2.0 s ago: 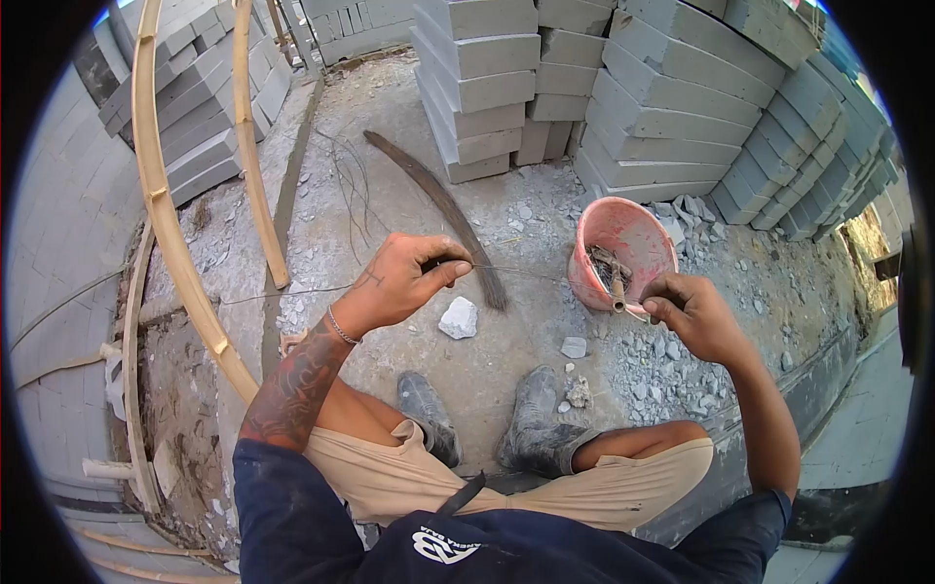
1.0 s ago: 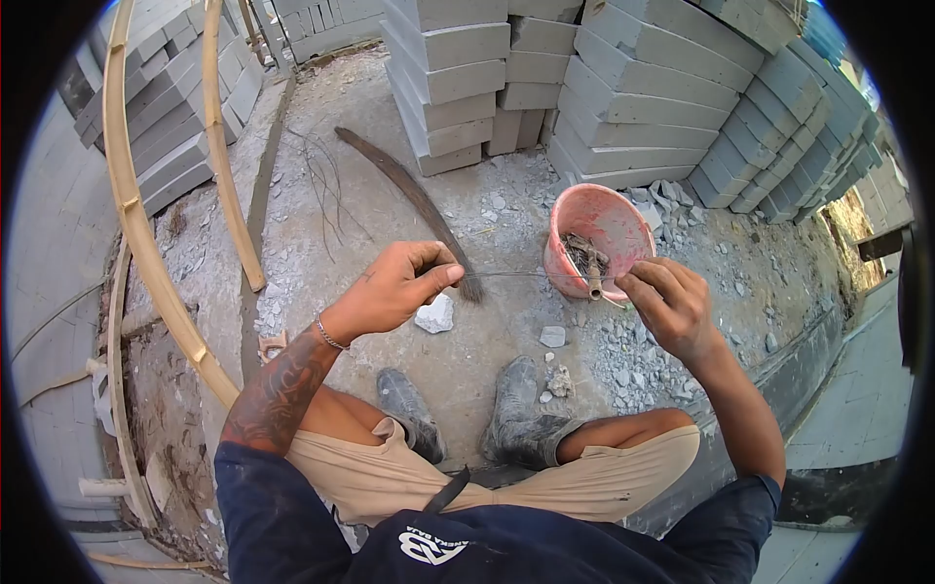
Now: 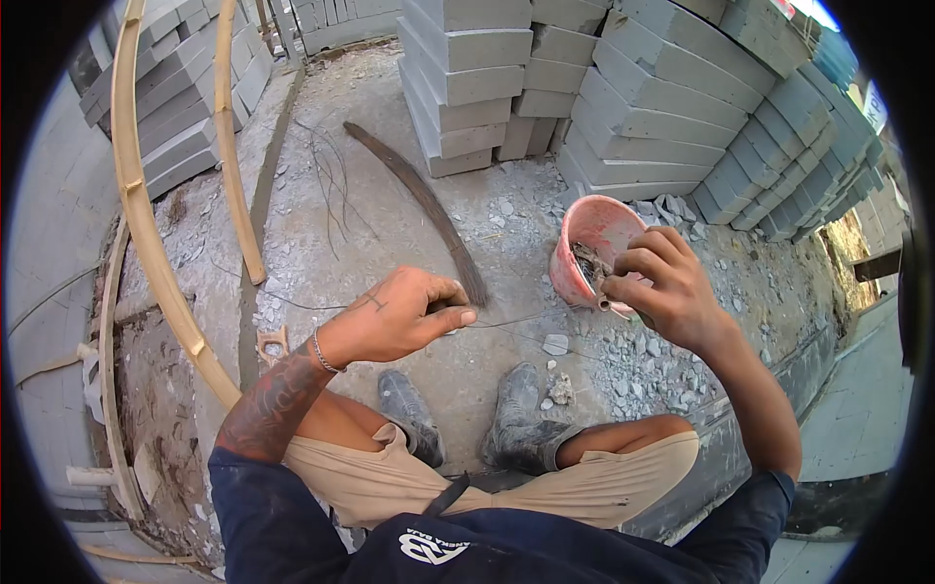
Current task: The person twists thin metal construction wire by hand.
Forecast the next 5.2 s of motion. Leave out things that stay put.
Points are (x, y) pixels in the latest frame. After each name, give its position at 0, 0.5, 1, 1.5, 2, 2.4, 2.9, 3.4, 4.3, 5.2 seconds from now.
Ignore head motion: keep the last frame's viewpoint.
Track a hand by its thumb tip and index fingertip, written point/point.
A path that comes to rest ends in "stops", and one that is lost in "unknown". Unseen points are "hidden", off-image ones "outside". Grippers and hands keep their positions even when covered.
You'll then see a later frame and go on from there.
thin twisted metal wire: (470, 324) (445, 259) (432, 244) (423, 240) (440, 348) (428, 290) (431, 293) (472, 315) (441, 300) (520, 329)
left hand: (468, 311)/(454, 311) (432, 248)/(427, 254) (426, 231)/(413, 243) (422, 228)/(413, 242) (436, 359)/(432, 347) (418, 303)/(419, 294) (417, 301)/(426, 287) (461, 317)/(448, 317) (432, 311)/(419, 301) (522, 321)/(506, 341)
right hand: (625, 290)/(613, 279) (590, 346)/(584, 329) (611, 348)/(606, 316) (620, 281)/(617, 272) (610, 379)/(609, 394) (617, 330)/(613, 319) (601, 346)/(601, 350) (634, 321)/(634, 307) (600, 311)/(603, 295) (622, 322)/(620, 309)

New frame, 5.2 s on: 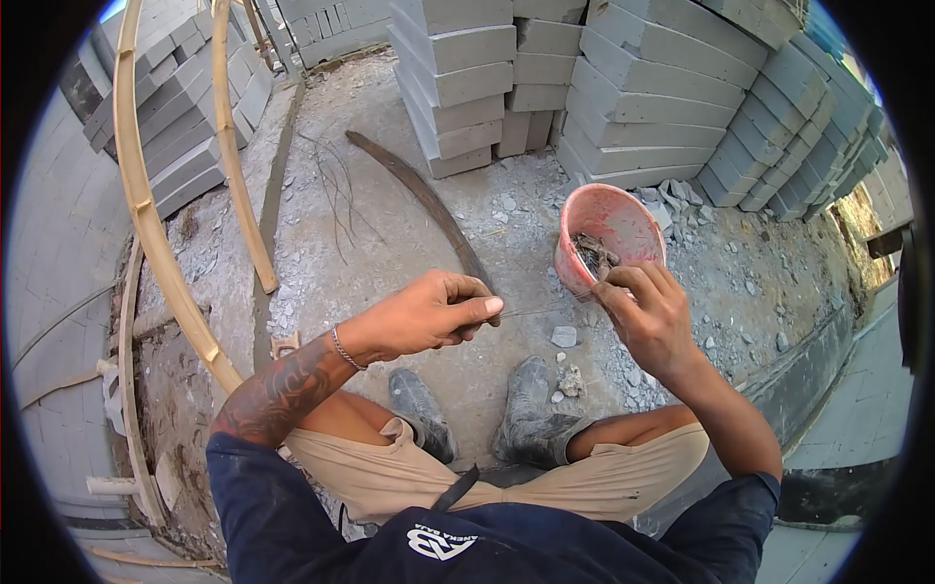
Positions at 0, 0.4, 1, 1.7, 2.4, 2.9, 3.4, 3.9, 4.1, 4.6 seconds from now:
thin twisted metal wire: (503, 315) (510, 307) (507, 352) (475, 302) (434, 278) (422, 292) (432, 271) (392, 348) (409, 331) (370, 281)
left hand: (502, 307)/(490, 328) (506, 305)/(502, 323) (493, 362)/(497, 348) (449, 301)/(461, 297) (460, 294)/(463, 285) (494, 353)/(483, 344) (485, 343)/(486, 333) (363, 258)/(379, 273) (337, 248)/(358, 250) (303, 198)/(296, 204)
right hand: (609, 304)/(604, 290) (615, 305)/(609, 291) (563, 322)/(554, 311) (581, 341)/(571, 367) (575, 319)/(582, 308) (546, 379)/(556, 397) (547, 374)/(580, 392) (514, 425)/(541, 434) (533, 448)/(556, 455) (524, 408)/(542, 419)

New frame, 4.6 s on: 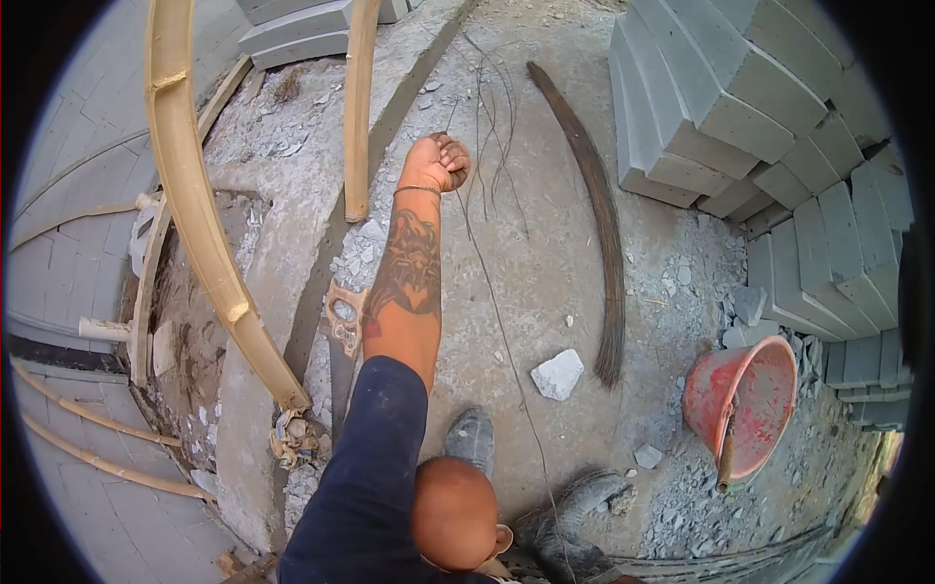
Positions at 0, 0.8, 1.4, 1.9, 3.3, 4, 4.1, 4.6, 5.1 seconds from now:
thin twisted metal wire: (507, 343) (489, 185) (503, 190) (503, 190) (503, 190) (503, 190) (503, 190) hidden hidden
thin metal wire strand: hidden hidden hidden hidden (620, 365) (647, 386) (670, 444) hidden hidden
left hand: (451, 138)/(438, 145) (502, 225)/(489, 216) (529, 342)/(519, 317) (621, 360)/(611, 357) (620, 376)/(615, 377) (624, 364)/(624, 327) (622, 364)/(623, 327) (703, 351)/(696, 318) unknown
right hand: (587, 581)/outside (518, 263)/(529, 249) (614, 365)/(621, 365) (627, 364)/(623, 370) (621, 366)/(616, 371) (671, 483)/(671, 483) (697, 548)/(698, 545) unknown

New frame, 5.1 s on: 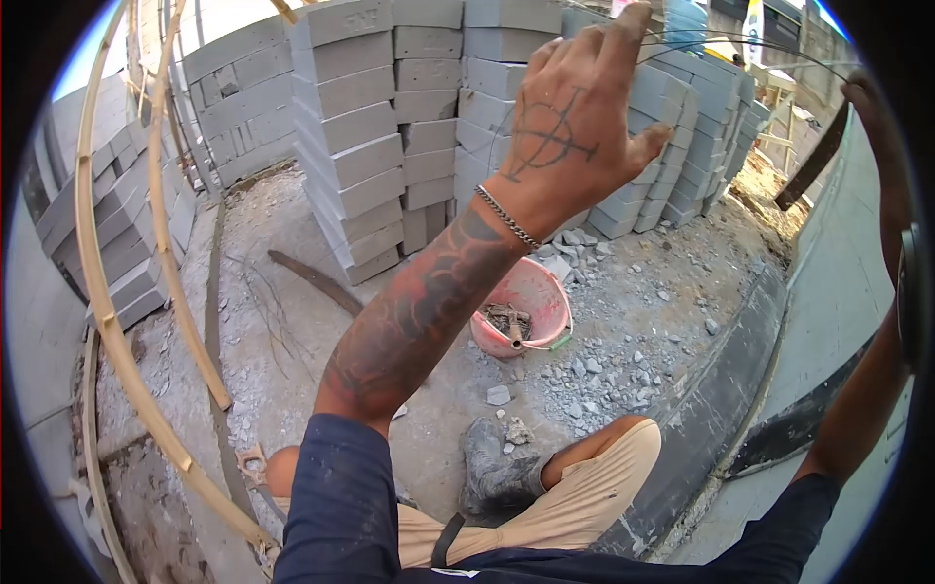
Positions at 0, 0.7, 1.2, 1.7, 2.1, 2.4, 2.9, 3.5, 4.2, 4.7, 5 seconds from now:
thin metal wire strand: (716, 41) (433, 354) (409, 314) (419, 331) (422, 337) (417, 331) (368, 281) (378, 324) (400, 420) (450, 388) (415, 431)
left hand: (668, 126)/(632, 21) (424, 373)/(422, 348) (400, 323)/(404, 322) (411, 337)/(411, 337) (415, 342)/(405, 344) (411, 333)/(393, 337) (348, 290)/(326, 285) (283, 329)/(255, 339) (223, 420)/(211, 413) (487, 389)/(486, 373) (485, 386)/(483, 404)
right hand: (862, 105)/(844, 93) (453, 362)/(455, 352) (424, 316)/(433, 302) (438, 315)/(431, 317) (483, 299)/(480, 301) (501, 312)/(503, 302) (471, 295)/(474, 280) (575, 327)/(577, 323) (593, 384)/(594, 382) (515, 382)/(511, 372) (512, 401)/(501, 389)

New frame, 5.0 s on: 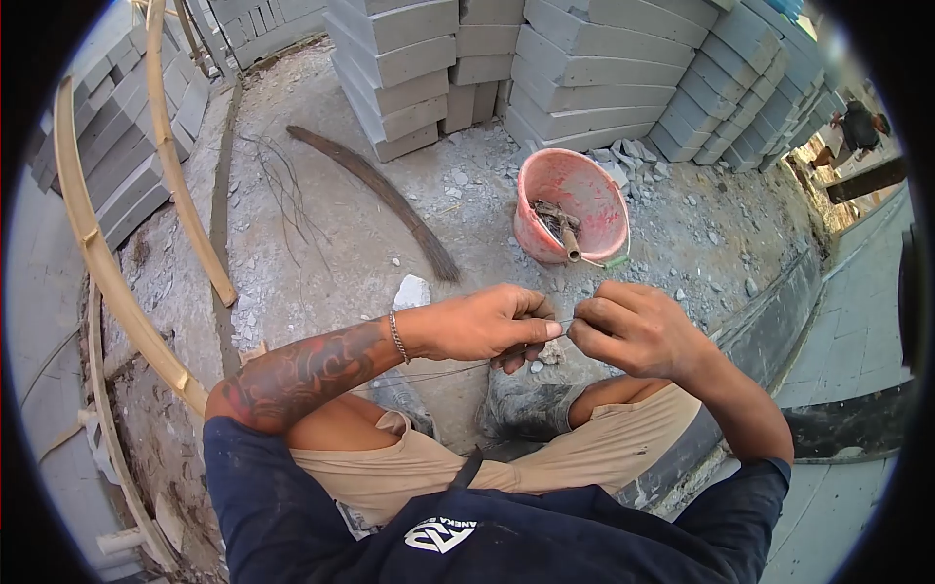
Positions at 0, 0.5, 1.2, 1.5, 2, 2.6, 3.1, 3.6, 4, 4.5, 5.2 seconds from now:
thin metal wire strand: (460, 371) (421, 300) (391, 295) (381, 263) (378, 258) (354, 370) (394, 350) (369, 404) (417, 314) (390, 393) (453, 307)
left hand: (565, 324)/(553, 343) (476, 294)/(429, 307) (396, 296)/(360, 285) (382, 269)/(347, 274) (371, 256)/(329, 259) (257, 265)/(227, 285) (232, 266)/(212, 290) (243, 263)/(220, 285) (258, 295)/(229, 315) (276, 287)/(247, 300) (275, 281)/(263, 289)
right hand: (592, 348)/(586, 332) (593, 312)/(586, 298) (530, 379)/(522, 393) (555, 231)/(555, 244) (551, 258)/(540, 243) (601, 445)/(590, 429) (717, 338)/(702, 360) (633, 499)/(616, 509) (627, 330)/(619, 326) (698, 446)/(686, 446) (726, 340)/(710, 346)

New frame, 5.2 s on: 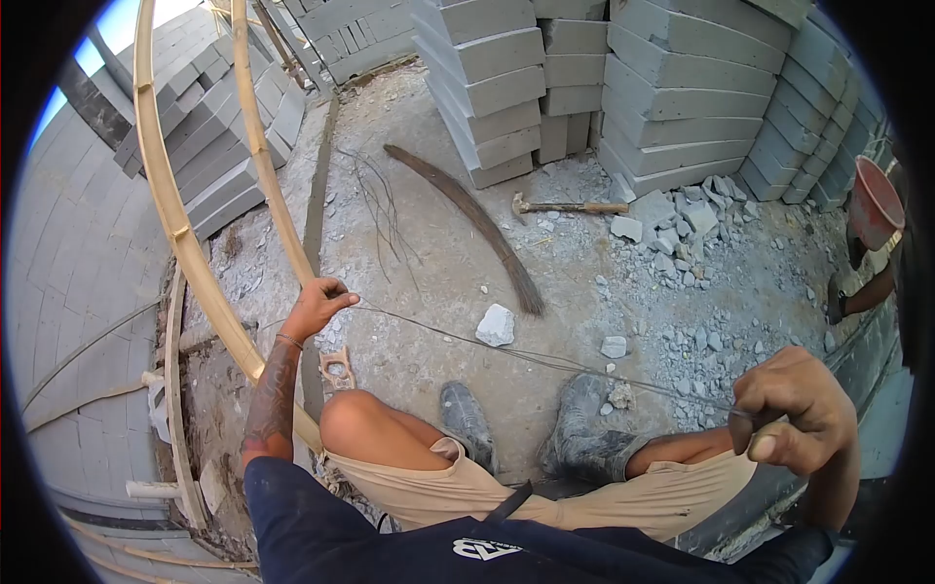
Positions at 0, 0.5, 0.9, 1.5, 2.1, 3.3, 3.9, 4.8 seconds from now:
thin metal wire strand: (519, 355) (459, 396) (479, 365) (561, 319) (466, 333) (570, 315) (458, 277) (516, 301)
left hand: (361, 300)/(348, 305) (329, 271)/(325, 278) (341, 242)/(337, 252) (393, 327)/(390, 337) (314, 248)/(317, 257) (411, 298)/(398, 296) (447, 291)/(441, 286) (360, 278)/(356, 255)
right hand: (759, 433)/(745, 434) (747, 502)/(735, 500) (688, 464)/(694, 468) (745, 297)/(754, 304) (688, 444)/(676, 443) (747, 330)/(756, 345) (627, 280)/(618, 274) (648, 297)/(643, 289)

